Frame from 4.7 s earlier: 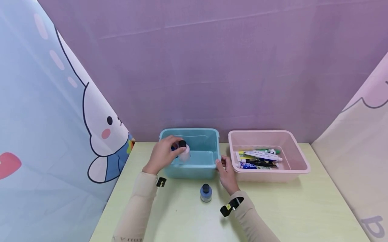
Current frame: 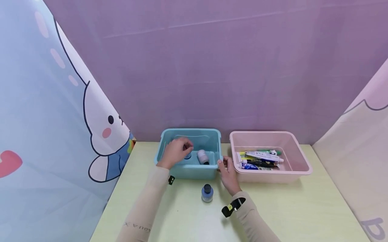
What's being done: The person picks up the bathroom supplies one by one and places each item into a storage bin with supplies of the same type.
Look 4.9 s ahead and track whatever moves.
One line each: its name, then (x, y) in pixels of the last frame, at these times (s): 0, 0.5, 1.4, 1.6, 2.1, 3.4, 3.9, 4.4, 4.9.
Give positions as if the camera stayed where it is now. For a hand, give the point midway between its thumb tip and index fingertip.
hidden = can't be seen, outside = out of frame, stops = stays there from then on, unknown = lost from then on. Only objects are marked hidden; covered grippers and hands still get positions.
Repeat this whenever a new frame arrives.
light blue bottle with black cap: (207, 193) (207, 193) (207, 193) (207, 193) (207, 193) (207, 193) (206, 193) (202, 194) (199, 194)
left hand: (192, 148) (192, 157) (200, 185) (202, 189) (205, 190) (207, 189) (205, 190) (198, 193) (194, 193)

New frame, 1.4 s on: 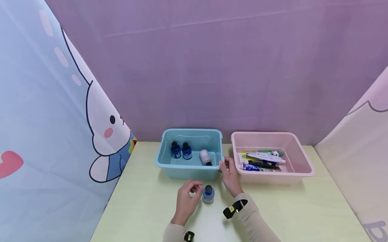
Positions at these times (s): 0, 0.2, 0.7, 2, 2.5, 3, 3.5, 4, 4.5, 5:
light blue bottle with black cap: (209, 194) (209, 194) (209, 194) (208, 194) (207, 194) (204, 195) (201, 195) (198, 196) (194, 192) (192, 186)
left hand: (201, 186) (204, 190) (207, 191) (208, 190) (206, 191) (199, 194) (195, 194) (193, 193) (190, 187) (189, 182)

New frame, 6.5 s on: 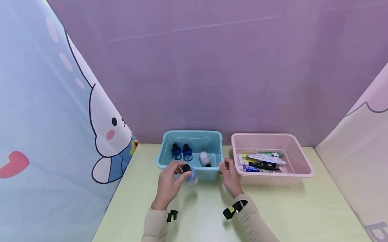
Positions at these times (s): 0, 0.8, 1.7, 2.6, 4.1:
light blue bottle with black cap: (190, 175) (187, 165) (188, 156) (190, 152) (191, 154)
left hand: (188, 170) (185, 158) (187, 150) (190, 145) (192, 149)

